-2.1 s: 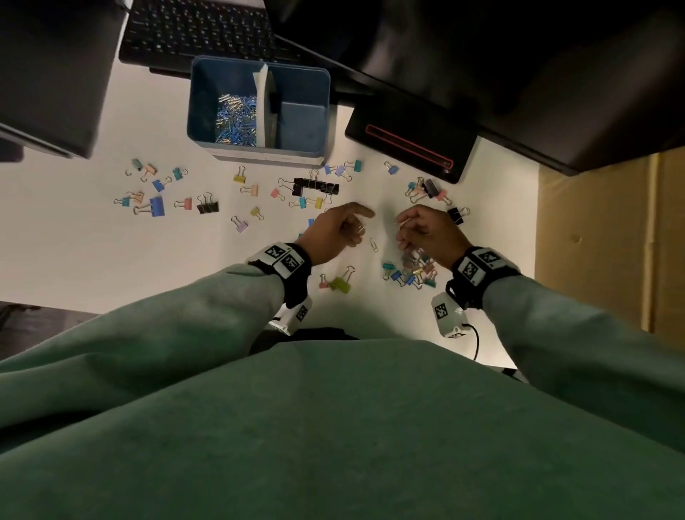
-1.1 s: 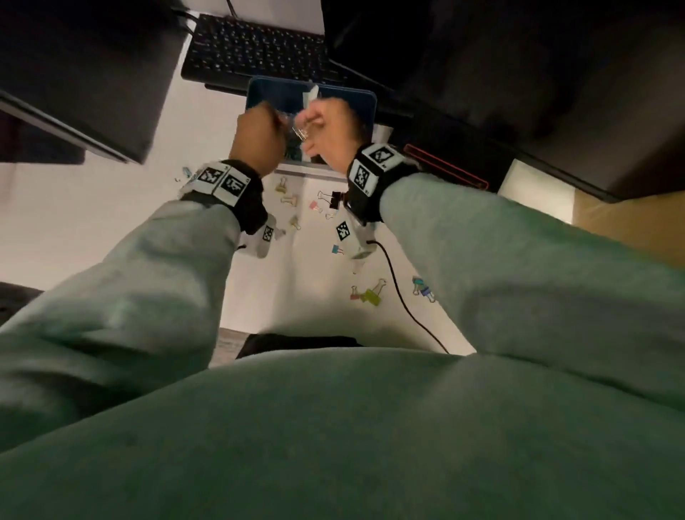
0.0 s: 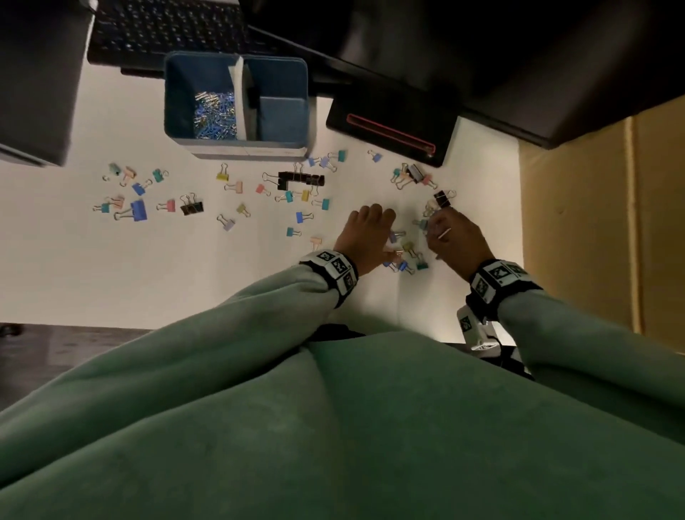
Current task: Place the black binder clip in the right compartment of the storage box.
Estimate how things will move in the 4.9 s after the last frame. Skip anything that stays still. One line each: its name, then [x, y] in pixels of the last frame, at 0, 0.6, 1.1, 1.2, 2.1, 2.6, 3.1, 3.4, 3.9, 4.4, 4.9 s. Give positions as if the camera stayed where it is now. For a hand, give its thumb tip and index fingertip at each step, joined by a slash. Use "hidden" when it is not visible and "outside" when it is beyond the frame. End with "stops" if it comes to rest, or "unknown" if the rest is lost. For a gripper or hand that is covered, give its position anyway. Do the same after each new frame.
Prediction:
black binder clip: [415, 172] [415, 172] [415, 172] [415, 172] [415, 172] [415, 172] [404, 180] [370, 203] [370, 203] [373, 208] [349, 209]
black binder clip: [441, 199] [441, 199] [441, 199] [441, 199] [441, 199] [441, 199] [441, 199] [441, 199] [428, 183] [444, 202] [458, 223]
left hand: [399, 256]/[389, 223] [379, 226]/[376, 219] [386, 220]/[384, 213] [377, 213]/[375, 211] [370, 213]/[377, 209] [246, 109]/[240, 91] [388, 190]/[402, 170] [351, 191]/[360, 183] [347, 221]/[345, 205] [368, 219]/[375, 195] [348, 213]/[347, 200]
right hand: [429, 238]/[430, 229] [424, 249]/[430, 232] [419, 249]/[425, 248] [422, 248]/[428, 246] [423, 227]/[436, 197] [440, 214]/[440, 212] [421, 236]/[425, 214] [429, 222]/[434, 219] [410, 191]/[421, 167] [440, 205]/[441, 202] [450, 223]/[456, 215]

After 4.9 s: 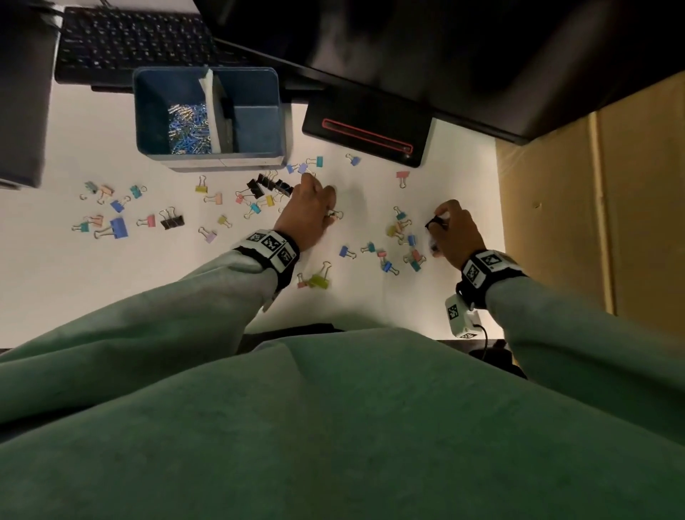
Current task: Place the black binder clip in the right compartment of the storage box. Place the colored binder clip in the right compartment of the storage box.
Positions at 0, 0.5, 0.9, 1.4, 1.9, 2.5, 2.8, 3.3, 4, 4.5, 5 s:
bunch of black binder clips: [270, 185] [270, 185] [270, 185] [264, 186] [290, 213] [252, 189] [231, 100] hidden hidden hidden hidden
black binder clip: [331, 213] [324, 211] [218, 133] hidden hidden hidden hidden hidden hidden hidden hidden
black binder clip: [437, 223] [399, 211] [312, 148] [273, 141] [242, 135] [242, 135] hidden hidden hidden hidden hidden
left hand: [330, 218]/[328, 205] [323, 213]/[319, 214] [236, 140]/[230, 130] [250, 188]/[248, 166] [297, 232]/[288, 209] [254, 197]/[252, 189] [240, 113]/[232, 103] [228, 243]/[197, 186] [254, 228]/[260, 217] [260, 227]/[264, 219] [233, 130]/[234, 132]
right hand: [430, 222]/[436, 214] [390, 217]/[391, 207] [316, 166]/[312, 154] [290, 152]/[291, 128] [342, 253]/[349, 208] [301, 174]/[304, 171] [252, 125]/[249, 114] [370, 203]/[392, 174] [312, 233]/[311, 216] [246, 131]/[249, 122] [298, 206]/[301, 158]

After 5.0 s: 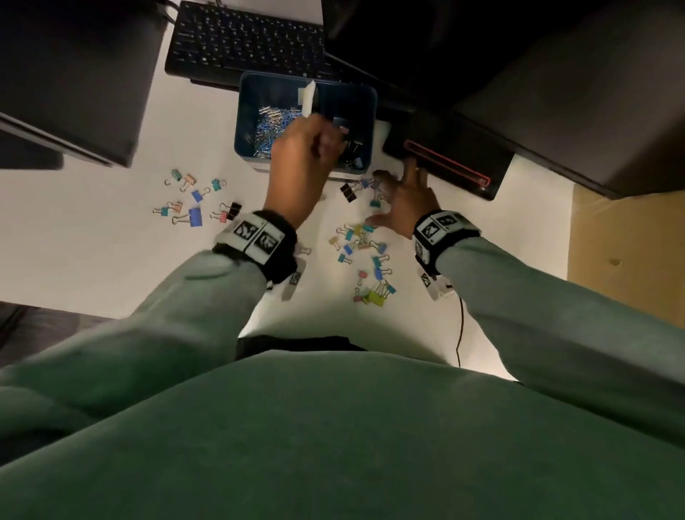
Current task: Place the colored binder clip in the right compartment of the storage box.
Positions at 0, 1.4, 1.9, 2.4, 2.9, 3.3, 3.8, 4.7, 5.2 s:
large lime green binder clip: [376, 298] [376, 298] [376, 298] [376, 298] [371, 254] hidden hidden [357, 123] [357, 123]
left hand: [335, 148]/[335, 150] [346, 201]/[333, 175] [345, 247]/[348, 226] [340, 244]/[345, 235] [338, 244]/[341, 225] [329, 242]/[335, 238] [345, 182]/[346, 172] [354, 254]/[353, 244] [348, 258]/[348, 243]
right hand: [369, 224]/[379, 176] [368, 254]/[368, 227] [380, 167]/[378, 161] [385, 292]/[384, 222] [366, 268]/[369, 228] [372, 256]/[379, 231] [378, 174]/[386, 169] [378, 267]/[379, 255] [386, 257]/[389, 248]

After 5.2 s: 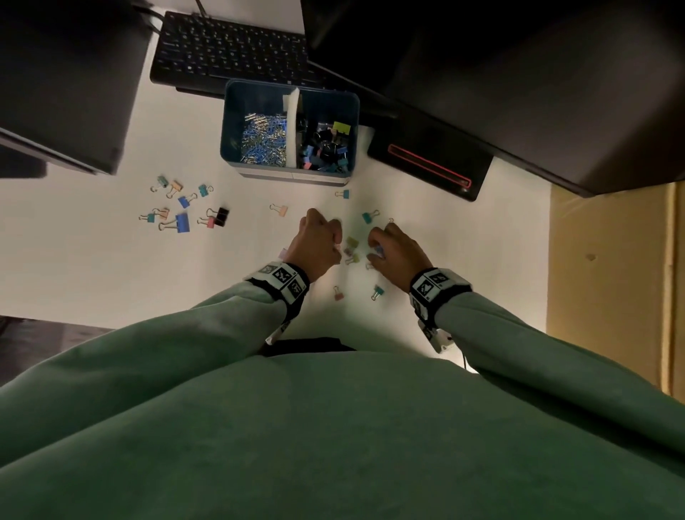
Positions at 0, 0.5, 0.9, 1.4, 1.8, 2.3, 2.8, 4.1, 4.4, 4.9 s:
teal binder clip: [368, 218] [368, 218] [368, 218] [368, 218] [369, 218] [349, 139] hidden hidden hidden hidden
left hand: [335, 259]/[336, 245] [329, 177]/[331, 167] [300, 151]/[309, 147] [294, 224]/[294, 218] [337, 209]/[345, 189] [332, 166]/[334, 163] [294, 275]/[296, 251] [350, 259]/[348, 248] [339, 265]/[338, 260] [318, 160]/[318, 153]
right hand: [373, 258]/[375, 249] [368, 237]/[366, 231] [358, 156]/[361, 144] [390, 229]/[396, 221] [370, 223]/[371, 209] [355, 152]/[356, 144] [376, 302]/[373, 275] [335, 133]/[339, 127] [353, 220]/[362, 201] [363, 226]/[363, 220]

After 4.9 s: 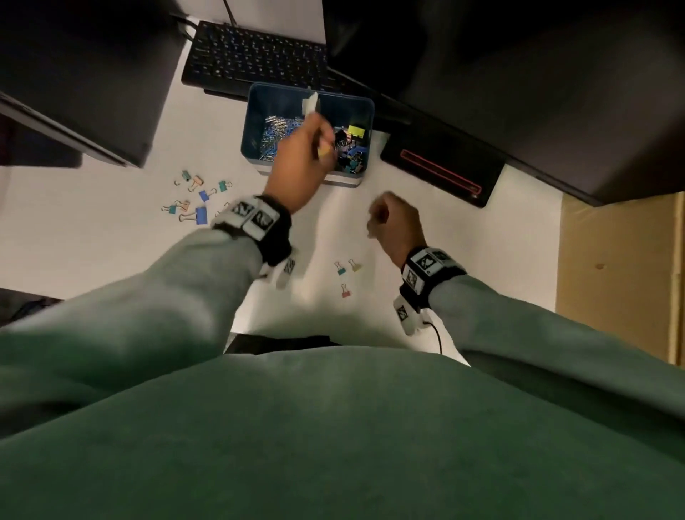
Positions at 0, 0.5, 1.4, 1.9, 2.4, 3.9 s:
left hand: [331, 159]/[332, 152] [331, 264]/[334, 249] [332, 264]/[324, 263] [293, 159]/[301, 153] [209, 227]/[205, 191] [197, 197]/[210, 185]
right hand: [372, 226]/[373, 219] [353, 268]/[361, 253] [344, 291]/[348, 275] [341, 154]/[343, 142] [220, 223]/[218, 195] [226, 195]/[220, 180]

